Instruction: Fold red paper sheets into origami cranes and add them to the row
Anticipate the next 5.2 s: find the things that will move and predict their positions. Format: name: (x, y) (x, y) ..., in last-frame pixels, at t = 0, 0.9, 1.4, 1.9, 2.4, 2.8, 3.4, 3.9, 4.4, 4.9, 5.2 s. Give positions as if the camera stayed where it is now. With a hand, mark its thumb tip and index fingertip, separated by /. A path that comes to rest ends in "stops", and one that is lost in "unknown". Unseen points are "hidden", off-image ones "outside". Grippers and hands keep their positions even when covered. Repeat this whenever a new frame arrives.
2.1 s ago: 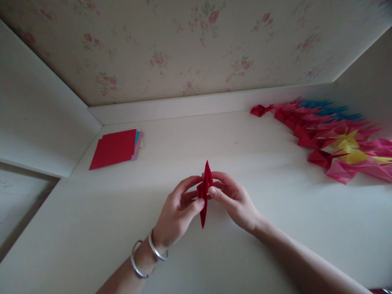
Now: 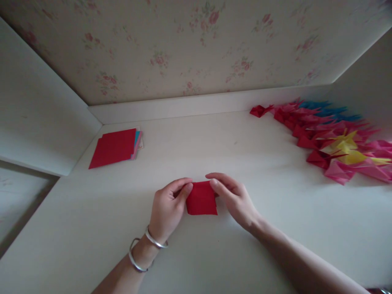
folded red origami paper: (202, 198) (207, 204) (207, 197) (213, 201) (206, 186) (210, 193) (206, 192) (206, 192) (205, 194) stops
left hand: (194, 185)/(193, 181) (209, 201)/(208, 201) (215, 208)/(210, 205) (214, 209)/(211, 217) (196, 188)/(194, 175) (199, 198)/(200, 184) (190, 187)/(195, 180) (190, 188)/(198, 186) (192, 190)/(198, 188) (201, 209)/(209, 189) (203, 202)/(209, 192)
right hand: (212, 179)/(205, 182) (207, 186)/(204, 193) (211, 179)/(210, 184) (215, 176)/(221, 192) (214, 176)/(208, 183) (217, 178)/(209, 172) (219, 193)/(208, 177) (219, 191)/(212, 185) (218, 185)/(215, 189) (216, 199)/(212, 196) (212, 194)/(210, 194)

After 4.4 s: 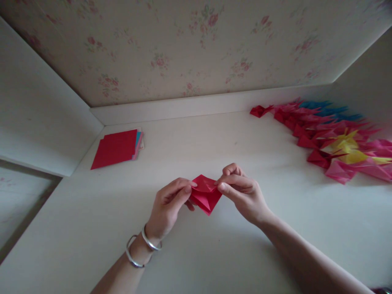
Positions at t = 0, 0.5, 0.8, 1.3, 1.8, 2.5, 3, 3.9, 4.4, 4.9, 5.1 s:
folded red origami paper: (205, 194) (205, 194) (203, 194) (195, 187) (196, 188) (199, 190) (200, 199) (204, 202) (207, 201) (209, 203) (208, 205)
left hand: (192, 189)/(198, 188) (201, 208)/(209, 189) (203, 202)/(209, 192) (200, 193)/(205, 189) (199, 193)/(201, 189) (202, 194)/(207, 190) (201, 194)/(204, 201) (209, 199)/(211, 207) (206, 196)/(208, 207) (203, 194)/(206, 179) (204, 195)/(206, 181)
right hand: (218, 185)/(215, 189) (216, 199)/(212, 195) (212, 194)/(210, 194) (208, 195)/(206, 191) (211, 190)/(208, 193) (211, 185)/(210, 193) (208, 188)/(207, 195) (207, 185)/(204, 192) (209, 183)/(206, 187) (209, 181)/(205, 183) (208, 184)/(207, 184)

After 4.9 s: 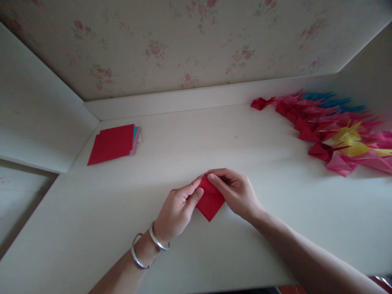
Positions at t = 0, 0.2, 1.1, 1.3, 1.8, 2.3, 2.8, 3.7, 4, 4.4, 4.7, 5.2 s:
folded red origami paper: (209, 198) (208, 200) (198, 193) (194, 190) (199, 193) (204, 197) (205, 201) (209, 208) (209, 209) (203, 195) stops
left hand: (203, 189)/(205, 174) (203, 190)/(206, 176) (196, 182)/(196, 174) (191, 177)/(189, 169) (197, 183)/(197, 173) (198, 184)/(200, 178) (200, 184)/(201, 181) (204, 193)/(203, 190) (203, 191)/(203, 193) (193, 181)/(192, 181) (193, 180)/(194, 180) (193, 180)/(195, 180)
right hand: (209, 176)/(205, 178) (208, 179)/(207, 178) (203, 201)/(204, 189) (201, 213)/(201, 183) (206, 194)/(202, 190) (205, 184)/(202, 184) (203, 185)/(207, 181) (204, 192)/(206, 181) (203, 197)/(205, 181) (205, 179)/(203, 182) (206, 178)/(204, 181) (203, 180)/(201, 181)

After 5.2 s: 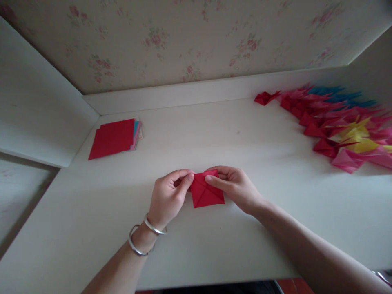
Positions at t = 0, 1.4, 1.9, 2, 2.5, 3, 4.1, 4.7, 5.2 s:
folded red origami paper: (207, 189) (206, 183) (205, 180) (206, 179) (205, 176) (202, 168) (207, 171) (203, 174) (205, 180)
left hand: (194, 175)/(196, 175) (193, 174)/(193, 173) (190, 172)/(189, 170) (191, 172)/(190, 171) (189, 170)/(188, 169) (187, 168)/(184, 169) (201, 180)/(200, 180) (198, 179)/(200, 172) (206, 192)/(210, 184)
right hand: (205, 175)/(203, 176) (201, 183)/(204, 179) (201, 188)/(203, 178) (202, 189)/(204, 179) (201, 192)/(203, 168) (200, 187)/(203, 168) (206, 176)/(210, 183) (211, 176)/(208, 171) (215, 195)/(209, 185)

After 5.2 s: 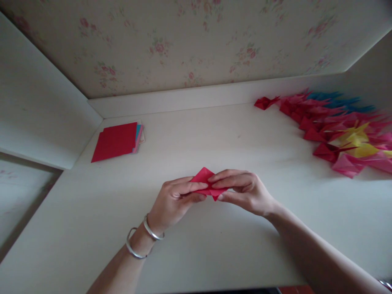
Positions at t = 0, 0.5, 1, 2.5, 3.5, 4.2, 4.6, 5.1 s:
folded red origami paper: (206, 183) (203, 177) (204, 180) (203, 195) (204, 192) (205, 190) (206, 186) (204, 185)
left hand: (207, 195)/(211, 187) (202, 184)/(210, 183) (201, 185)/(204, 171) (201, 185)/(203, 182) (200, 182)/(206, 183) (199, 182)/(202, 185) (198, 180)/(199, 183) (196, 178)/(197, 183)
right hand: (216, 198)/(210, 188) (212, 181)/(210, 185) (211, 177)/(208, 184) (207, 181)/(207, 189) (211, 175)/(208, 181) (209, 176)/(207, 189) (208, 179)/(206, 198) (205, 184)/(205, 204)

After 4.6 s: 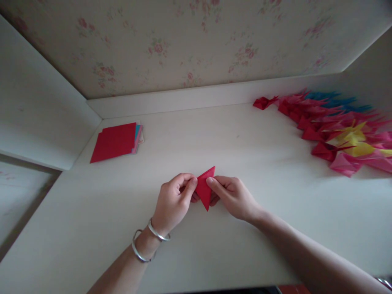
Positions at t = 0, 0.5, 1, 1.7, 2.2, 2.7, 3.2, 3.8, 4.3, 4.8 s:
folded red origami paper: (205, 186) (204, 185) (202, 181) (207, 182) (205, 182) (208, 177) (206, 178) (214, 192) (213, 193) (203, 190)
left hand: (198, 180)/(199, 183) (195, 178)/(197, 183) (193, 176)/(194, 181) (197, 180)/(195, 176) (210, 194)/(208, 172) (204, 187)/(213, 172) (204, 185)/(206, 171) (204, 183)/(205, 179) (206, 186)/(207, 181) (200, 181)/(198, 178)
right hand: (207, 179)/(205, 198) (205, 184)/(205, 204) (201, 193)/(201, 205) (209, 180)/(210, 192) (208, 184)/(204, 181) (207, 185)/(204, 180) (211, 183)/(205, 181) (216, 188)/(206, 187) (217, 187)/(207, 184) (213, 188)/(204, 180)

